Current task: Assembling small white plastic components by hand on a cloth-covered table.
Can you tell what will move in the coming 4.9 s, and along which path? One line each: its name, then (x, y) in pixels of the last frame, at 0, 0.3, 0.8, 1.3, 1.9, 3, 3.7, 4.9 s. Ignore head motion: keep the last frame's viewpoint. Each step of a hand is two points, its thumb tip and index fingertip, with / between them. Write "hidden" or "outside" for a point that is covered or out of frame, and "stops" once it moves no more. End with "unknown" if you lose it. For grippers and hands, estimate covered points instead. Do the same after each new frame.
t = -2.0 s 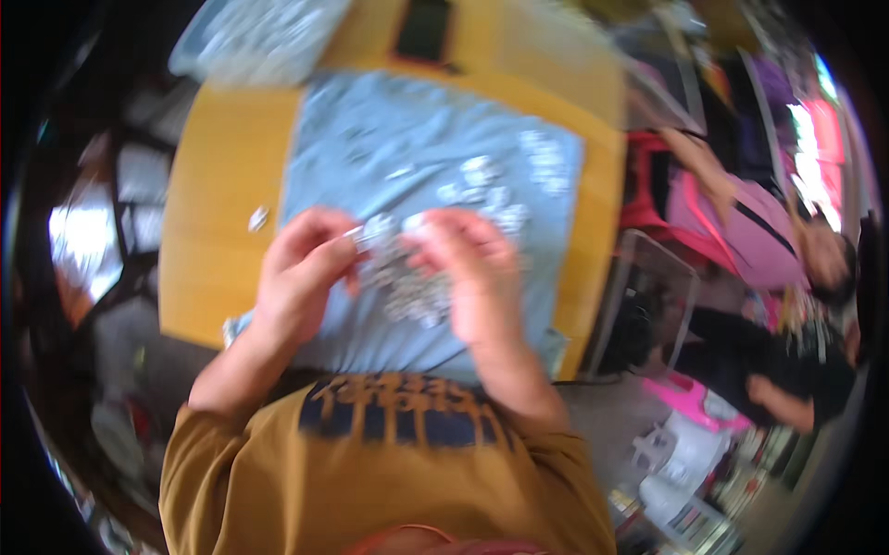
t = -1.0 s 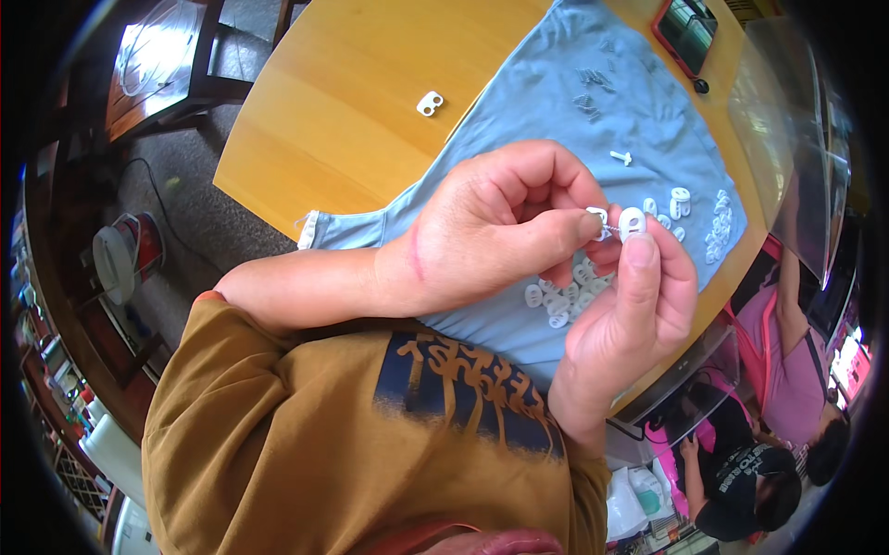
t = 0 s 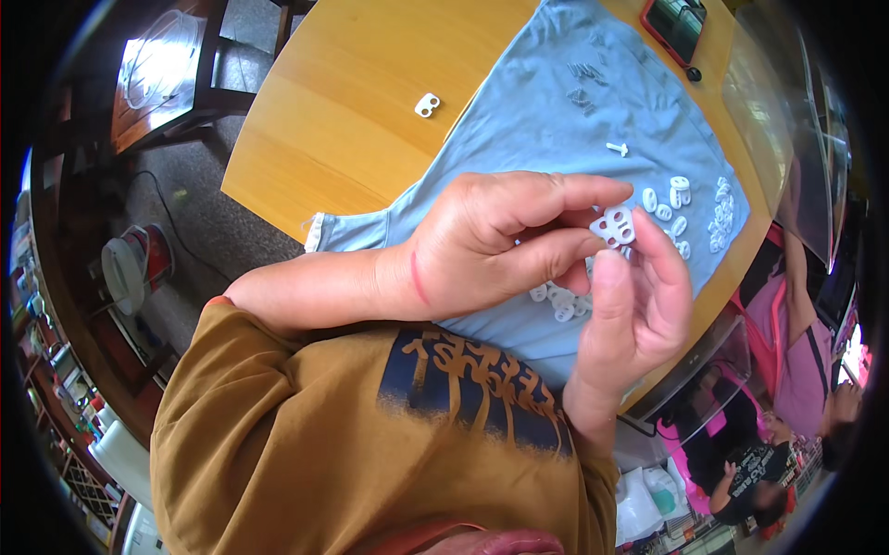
left hand: (576, 247)/(619, 193) (582, 253)/(628, 196) (587, 259)/(621, 202) (586, 258)/(614, 209) (587, 228)/(601, 199) (713, 228)/(714, 219) (707, 223)/(706, 211) (513, 186)/(532, 170)
right hand: (609, 252)/(634, 217) (600, 261)/(636, 207) (620, 263)/(634, 202) (620, 269)/(615, 211) (613, 257)/(633, 207) (447, 334)/(472, 326) (454, 316)/(458, 308) (560, 164)/(596, 106)

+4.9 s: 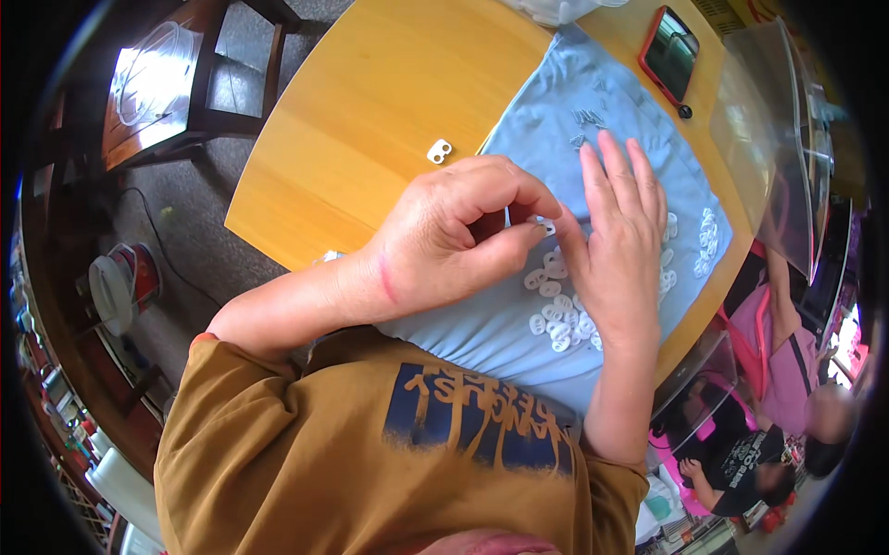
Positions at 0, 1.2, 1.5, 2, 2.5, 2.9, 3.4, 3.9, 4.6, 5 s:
white plastic cord lock plunger: (545, 225) (541, 226) (544, 227) (542, 225) (541, 223) (536, 211) (547, 218) (549, 228) (556, 231) (560, 241)
small metal spring: hidden hidden hidden hidden hidden hidden (585, 209) (565, 233) stops
left hand: (524, 235)/(542, 221) (523, 235)/(541, 221) (527, 237)/(545, 222) (524, 234)/(541, 219) (521, 235)/(539, 216) (526, 224)/(539, 206) (538, 221)/(562, 203) (543, 230)/(549, 215) (537, 240)/(550, 229) (543, 249)/(556, 234)
right hand: (562, 207)/(598, 152) (603, 181)/(612, 175) (606, 173)/(617, 174) (609, 172)/(617, 169) (602, 166)/(612, 163) (606, 160)/(614, 161) (592, 220)/(611, 199) (569, 245)/(593, 212) (567, 242)/(587, 220) (573, 250)/(590, 231)

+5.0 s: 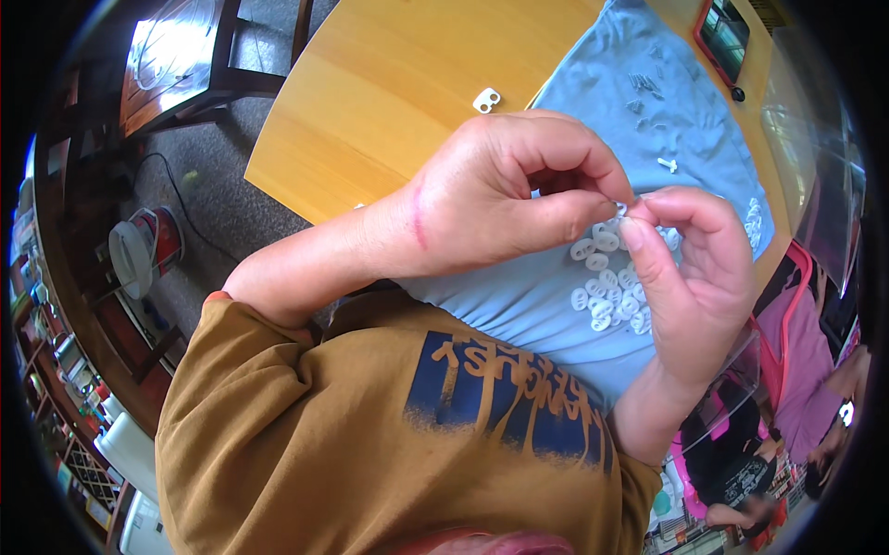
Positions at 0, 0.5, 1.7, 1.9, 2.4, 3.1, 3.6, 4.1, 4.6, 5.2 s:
white plastic cord lock plunger: (620, 210) hidden (613, 202) (609, 210) (623, 208) (606, 191) (603, 189) (652, 239) (655, 242) (648, 237)
small metal spring: (623, 206) (626, 207) hidden hidden (635, 222) (620, 203) (618, 202) (667, 253) (669, 254) hidden
white oval cord lock housing: hidden hidden hidden hidden hidden (702, 230) (699, 233) (701, 249) (685, 258) (664, 244)
left hand: (601, 216)/(615, 201) (598, 210)/(610, 194) (590, 218)/(615, 193) (578, 217)/(607, 197) (608, 220)/(622, 189) (595, 207)/(608, 176) (595, 199)/(605, 175) (647, 254)/(652, 227) (652, 259)/(658, 229) (639, 253)/(648, 226)
right hand: (631, 221)/(652, 202) (630, 217)/(657, 195) (629, 213)/(648, 194) (626, 220)/(644, 200) (639, 242)/(653, 201) (722, 244)/(728, 234) (699, 240)/(711, 226) (713, 263)/(707, 224) (692, 272)/(699, 231) (651, 259)/(675, 232)

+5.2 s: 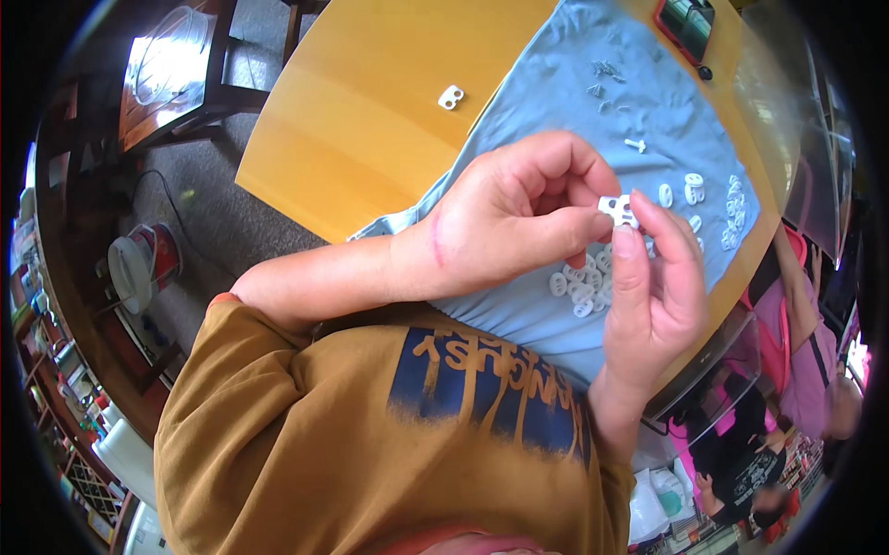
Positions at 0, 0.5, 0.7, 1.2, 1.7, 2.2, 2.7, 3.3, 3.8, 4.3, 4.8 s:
white plastic cord lock plunger: (611, 208) (620, 219) (620, 224) (619, 226) (614, 235) (624, 237) (626, 240) (634, 260) (626, 258) (626, 36) hidden
white oval cord lock housing: (628, 212) (638, 215) (637, 219) (635, 223) (629, 231) (635, 233) (637, 234) (641, 258) (634, 258) (639, 33) hidden
left hand: (603, 223)/(611, 198) (600, 221)/(612, 200) (596, 223)/(610, 202) (598, 222)/(603, 207) (600, 232)/(618, 197) (600, 247)/(627, 206) (605, 248)/(630, 209) (601, 275)/(634, 235) (598, 271)/(617, 246) (609, 21)/(610, 18) (686, 49)/(683, 37)
right hand: (619, 232)/(638, 201) (606, 239)/(644, 191) (611, 243)/(644, 195) (626, 243)/(645, 201) (628, 247)/(635, 207) (614, 257)/(643, 197) (618, 257)/(641, 205) (640, 282)/(646, 220) (630, 277)/(642, 226) (635, 278)/(668, 222) (551, 308)/(576, 285)

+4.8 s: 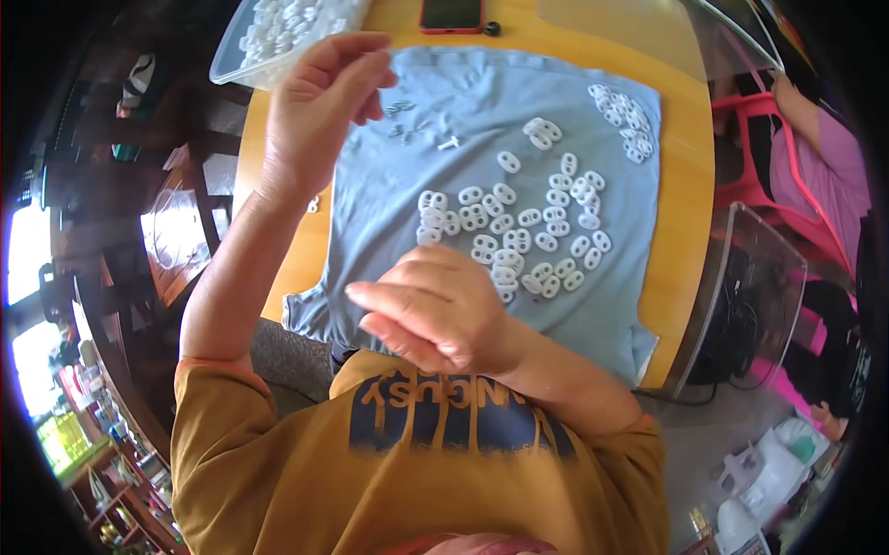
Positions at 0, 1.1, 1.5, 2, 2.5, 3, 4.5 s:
white plastic cord lock plunger: hidden hidden hidden hidden (387, 234) (417, 298) (400, 272)
left hand: (379, 59)/(389, 46) (609, 122)/(617, 114) (628, 152)/(628, 148) (627, 164)/(631, 159) (387, 237)/(380, 238) (424, 302)/(417, 296) (395, 295)/(406, 271)
right hand: (373, 313)/(363, 289) (365, 360)/(378, 348) (367, 357)/(377, 349) (376, 355)/(375, 344) (522, 535)/(480, 514) outside (362, 348)/(340, 331)

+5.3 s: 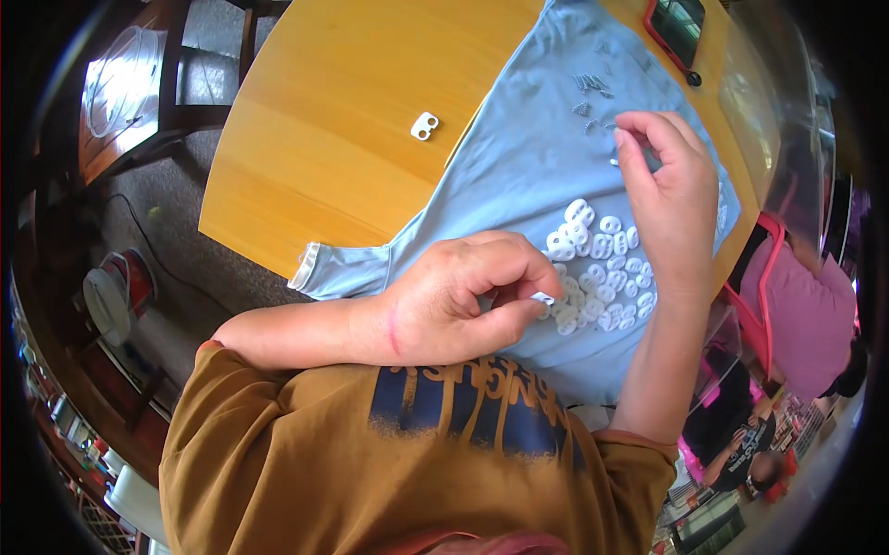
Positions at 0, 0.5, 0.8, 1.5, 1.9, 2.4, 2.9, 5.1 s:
white plastic cord lock plunger: (543, 298) (542, 280) (563, 271) (572, 272) (577, 272) (579, 270) (576, 269) (595, 297)
small metal spring: hidden hidden (621, 234) (587, 292) (586, 281) (580, 279) (590, 282) hidden
white oval cord lock housing: (650, 209) (650, 209) (650, 209) (650, 209) (650, 209) (650, 209) (650, 209) (659, 281)
left hand: (527, 308)/(542, 298) (534, 294)/(548, 277) (544, 280)/(574, 249) unknown
right hand: (628, 135)/(631, 126) (625, 137)/(628, 136) (625, 240)/(644, 219) (591, 303)/(627, 259) (590, 284)/(623, 248) (585, 281)/(609, 257) (582, 296)/(620, 253) (683, 283)/(668, 253)

